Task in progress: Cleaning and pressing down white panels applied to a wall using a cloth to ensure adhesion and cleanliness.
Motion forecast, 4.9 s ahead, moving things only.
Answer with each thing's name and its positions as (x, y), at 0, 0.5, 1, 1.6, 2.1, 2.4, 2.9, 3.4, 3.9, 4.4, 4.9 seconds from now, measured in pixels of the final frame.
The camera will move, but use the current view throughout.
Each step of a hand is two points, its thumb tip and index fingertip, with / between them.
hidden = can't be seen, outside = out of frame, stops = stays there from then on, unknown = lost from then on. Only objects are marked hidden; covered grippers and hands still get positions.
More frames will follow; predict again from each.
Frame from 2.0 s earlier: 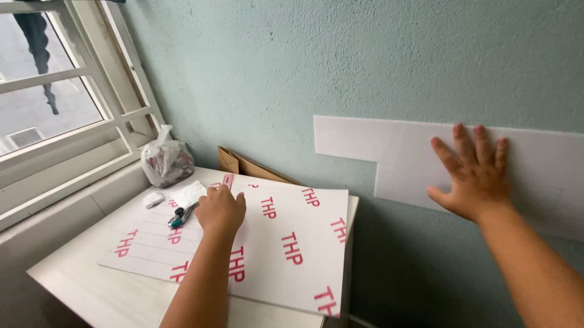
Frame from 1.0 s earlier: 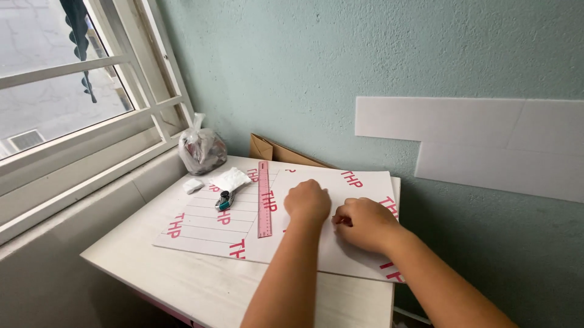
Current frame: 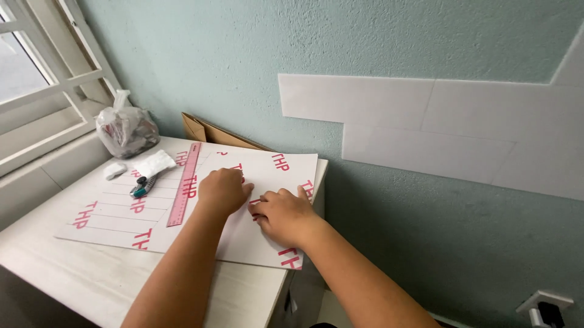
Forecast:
small folded white cloth: (115, 170) (115, 170) (115, 170) (115, 170) (115, 170) (111, 164) (228, 108) (417, 99) (422, 87) (421, 97) (401, 98)
left hand: (247, 187)/(238, 182) (256, 204)/(233, 201) (259, 189)/(240, 178) (231, 167)/(216, 156) (121, 174)/(120, 161) (102, 179)/(117, 165) (223, 134)/(228, 123) (317, 107)/(310, 81) (315, 135)/(310, 103) stops
right hand: (259, 218)/(254, 214) (282, 200)/(281, 192) (285, 192)/(286, 176) (285, 195)/(291, 177) (233, 208)/(242, 201) (235, 212)/(245, 204) (263, 151)/(266, 131) (429, 110)/(424, 89) (399, 129)/(420, 89) (406, 146)/(413, 103) (390, 153)/(395, 103)

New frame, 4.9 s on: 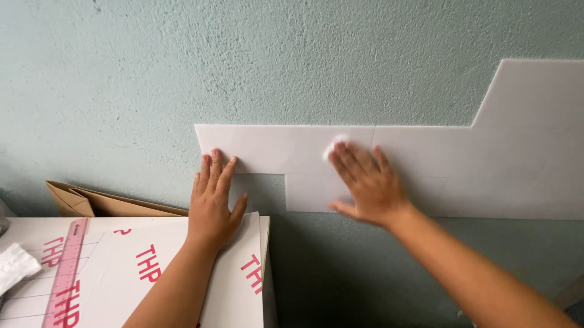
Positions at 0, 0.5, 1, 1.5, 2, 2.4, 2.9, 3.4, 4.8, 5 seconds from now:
small folded white cloth: (337, 149) (325, 162) (320, 159) (300, 155) (278, 144) (303, 142) (207, 138) (322, 143) (328, 157) (346, 161)
left hand: (244, 196)/(233, 160) (242, 195)/(234, 159) (240, 195)/(235, 159) (237, 194)/(219, 155) (223, 198)/(189, 157) (224, 195)/(190, 157) (211, 197)/(192, 157) (215, 190)/(190, 158) (211, 191)/(192, 159) (212, 194)/(191, 158)
right hand: (331, 203)/(330, 153) (327, 218)/(318, 168) (322, 213)/(313, 163) (301, 212)/(293, 160) (279, 204)/(272, 148) (305, 198)/(298, 148) (224, 195)/(201, 141) (334, 190)/(318, 146) (337, 208)/(325, 161) (344, 223)/(340, 166)

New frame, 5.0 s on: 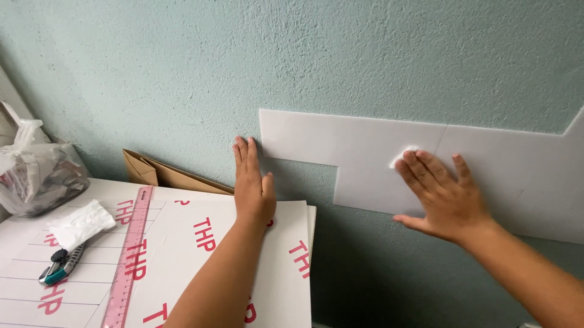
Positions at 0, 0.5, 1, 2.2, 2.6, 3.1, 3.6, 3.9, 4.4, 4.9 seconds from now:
small folded white cloth: (405, 159) (283, 147) (278, 145) (387, 135) stops
left hand: (265, 177)/(250, 140) (260, 175)/(253, 141) (260, 172)/(253, 141) (269, 157)/(267, 156) (272, 157)/(266, 155) (268, 155)/(267, 158) stops
right hand: (392, 223)/(398, 163) (288, 200)/(276, 154) (288, 191)/(270, 153) (391, 170)/(378, 140) stops

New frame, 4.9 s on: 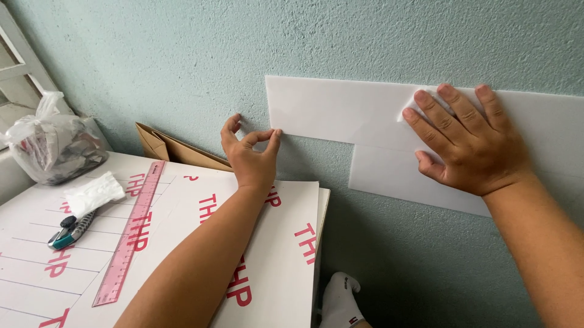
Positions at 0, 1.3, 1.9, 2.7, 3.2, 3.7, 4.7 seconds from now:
small folded white cloth: (413, 106) (413, 107) (414, 105) (416, 105) (416, 104) (417, 108) (428, 113)
left hand: (277, 132)/(275, 135) (283, 156)/(286, 135) (273, 150)/(283, 139) (278, 154)/(278, 125) (278, 151)/(287, 146) (280, 132)/(260, 139) (255, 134)/(263, 133)
right hand: (417, 149)/(406, 111) (416, 150)/(406, 111) (415, 150)/(406, 112) (418, 149)/(408, 112) (419, 147)/(408, 111) (419, 151)/(409, 112) (435, 139)/(419, 121)

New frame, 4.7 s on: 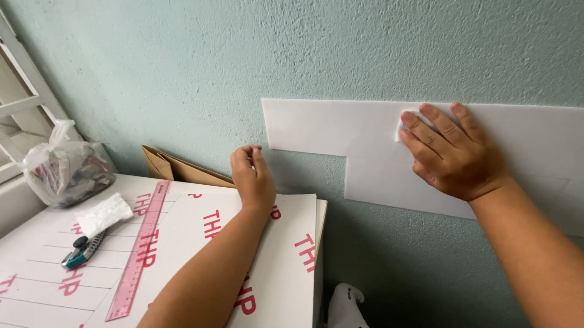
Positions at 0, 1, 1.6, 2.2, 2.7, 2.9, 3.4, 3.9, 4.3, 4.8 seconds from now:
small folded white cloth: (409, 126) (342, 166) (285, 109) (286, 119) (267, 132) (273, 139) (269, 143) stops
left hand: (253, 151)/(260, 151) (342, 163)/(342, 164) (294, 116)/(296, 110) (292, 122)/(293, 128) (268, 138)/(268, 138) (277, 142)/(276, 144) (268, 151)/(266, 144) (268, 145)/(277, 150) (264, 144)/(278, 150) (268, 146)/(272, 146)
right hand: (417, 149)/(401, 133) (361, 163)/(359, 145) (404, 165)/(389, 133) (404, 166)/(393, 135) (403, 166)/(393, 135) (405, 161)/(392, 133) stops

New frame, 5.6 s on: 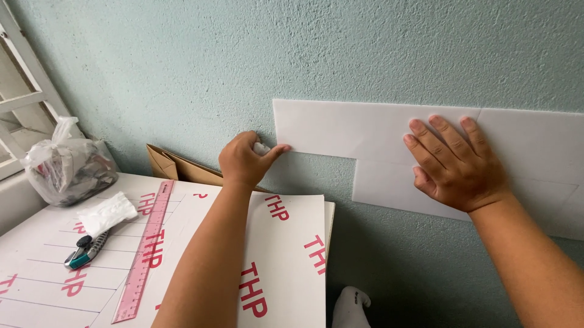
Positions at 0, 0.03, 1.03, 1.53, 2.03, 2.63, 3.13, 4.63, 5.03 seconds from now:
small folded white cloth: (261, 149) (261, 149) (259, 155) (241, 144) (297, 109) (280, 112) (290, 131) (344, 124) (339, 134)
left hand: (287, 147)/(253, 153) (287, 147)/(253, 153) (282, 147)/(256, 157) (252, 138)/(240, 137) (287, 116)/(296, 112) (318, 165)/(289, 117) (298, 156)/(302, 136) (331, 173)/(354, 134) (288, 145)/(274, 109)
right hand: (416, 168)/(406, 137) (416, 168)/(406, 137) (415, 168)/(406, 137) (414, 168)/(406, 136) (418, 166)/(407, 138) (417, 165)/(406, 137) (418, 165)/(407, 138) (358, 178)/(341, 136) (341, 180)/(327, 144)

